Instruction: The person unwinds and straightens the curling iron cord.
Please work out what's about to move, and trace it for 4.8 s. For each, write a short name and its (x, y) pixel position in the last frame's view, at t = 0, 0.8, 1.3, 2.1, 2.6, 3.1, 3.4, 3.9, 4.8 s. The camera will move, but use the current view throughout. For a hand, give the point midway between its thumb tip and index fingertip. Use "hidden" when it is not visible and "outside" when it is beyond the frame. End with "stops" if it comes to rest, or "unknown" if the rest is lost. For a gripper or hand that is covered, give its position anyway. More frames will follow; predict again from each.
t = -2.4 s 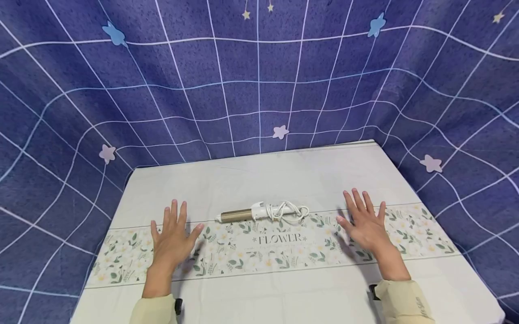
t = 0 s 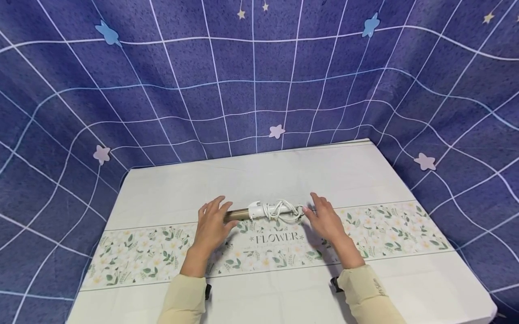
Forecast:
left hand: (229, 212) (239, 215) (240, 213) (240, 212) (239, 209) (240, 208) stops
right hand: (302, 200) (295, 201) (293, 205) (293, 206) (293, 199) (294, 196) (295, 195) (296, 193) (303, 188)

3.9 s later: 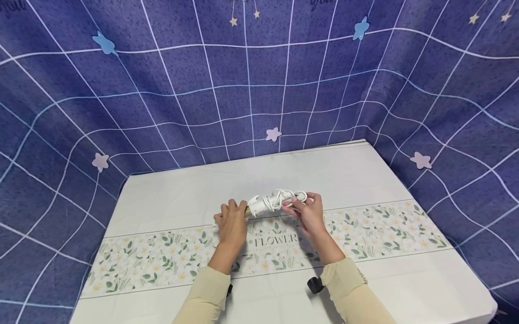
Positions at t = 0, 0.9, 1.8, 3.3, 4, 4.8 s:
right hand: (293, 194) (300, 190) (304, 187) (296, 190) (293, 192) (305, 191)

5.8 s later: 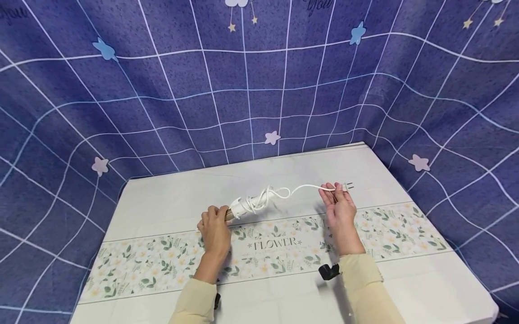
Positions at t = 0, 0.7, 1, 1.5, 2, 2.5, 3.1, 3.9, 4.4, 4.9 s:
white and gold curling iron with cord: (241, 208) (231, 212) (226, 211) (225, 210) (225, 209) (226, 209) (228, 208) (228, 208) (230, 207) (233, 209)
left hand: (223, 215) (214, 218) (209, 218) (208, 218) (209, 217) (208, 217) (212, 216) (213, 214) (214, 214) (217, 216)
right hand: (332, 183) (353, 180) (356, 184) (353, 190) (349, 194) (348, 197) (348, 191) (317, 191) (293, 195) (279, 192)

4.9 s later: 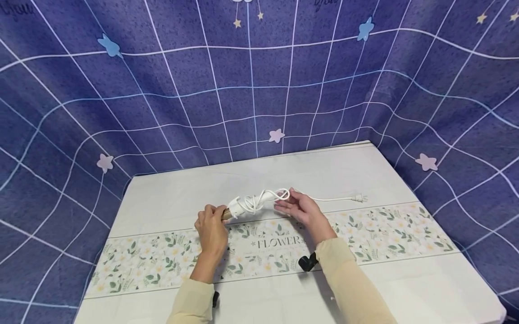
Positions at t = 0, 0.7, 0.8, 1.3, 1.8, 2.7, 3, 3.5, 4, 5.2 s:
white and gold curling iron with cord: (237, 207) (237, 212) (234, 212) (228, 211) (226, 211) (219, 215) (211, 214) (208, 212) stops
left hand: (221, 214) (220, 218) (218, 218) (213, 219) (210, 218) (201, 221) (194, 222) (191, 222) stops
right hand: (283, 190) (297, 179) (300, 178) (310, 178) (310, 178) (331, 170) (334, 173) (327, 179) (317, 185) (296, 199)

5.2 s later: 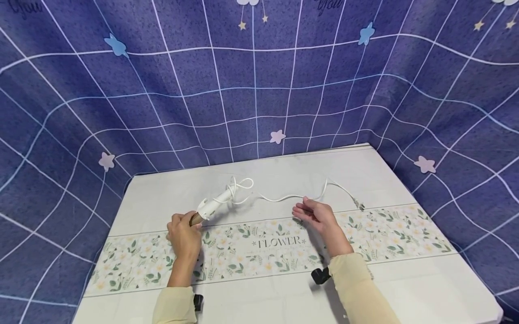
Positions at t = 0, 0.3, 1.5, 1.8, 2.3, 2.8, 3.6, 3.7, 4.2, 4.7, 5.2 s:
white and gold curling iron with cord: (208, 209) (211, 208) (220, 208) (219, 209) (215, 213) (206, 212) (193, 219) (190, 219) (184, 217) (186, 215) (189, 213)
left hand: (191, 218) (195, 217) (205, 216) (204, 218) (198, 223) (190, 222) (176, 227) (174, 227) (167, 228) (169, 226) (173, 224)
right hand: (297, 199) (284, 197) (252, 193) (256, 189) (277, 171) (292, 170) (312, 161) (312, 161) (301, 169) (294, 171) (293, 173)

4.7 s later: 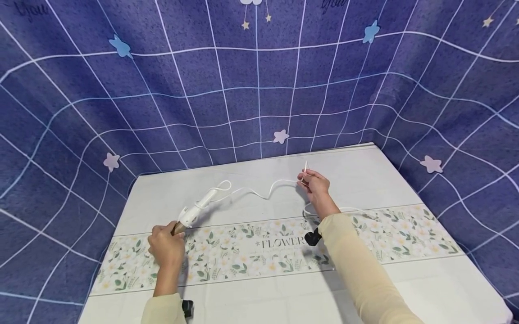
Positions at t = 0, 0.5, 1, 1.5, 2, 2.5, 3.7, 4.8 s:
white and gold curling iron with cord: (190, 215) (193, 213) (197, 211) (199, 210) (203, 209) (206, 210) (211, 216) (200, 221)
left hand: (173, 226) (177, 224) (181, 222) (184, 221) (186, 220) (189, 221) (193, 227) (181, 230)
right hand: (297, 172) (297, 173) (287, 173) (264, 185) (247, 192) (238, 189) (243, 168) (280, 153)

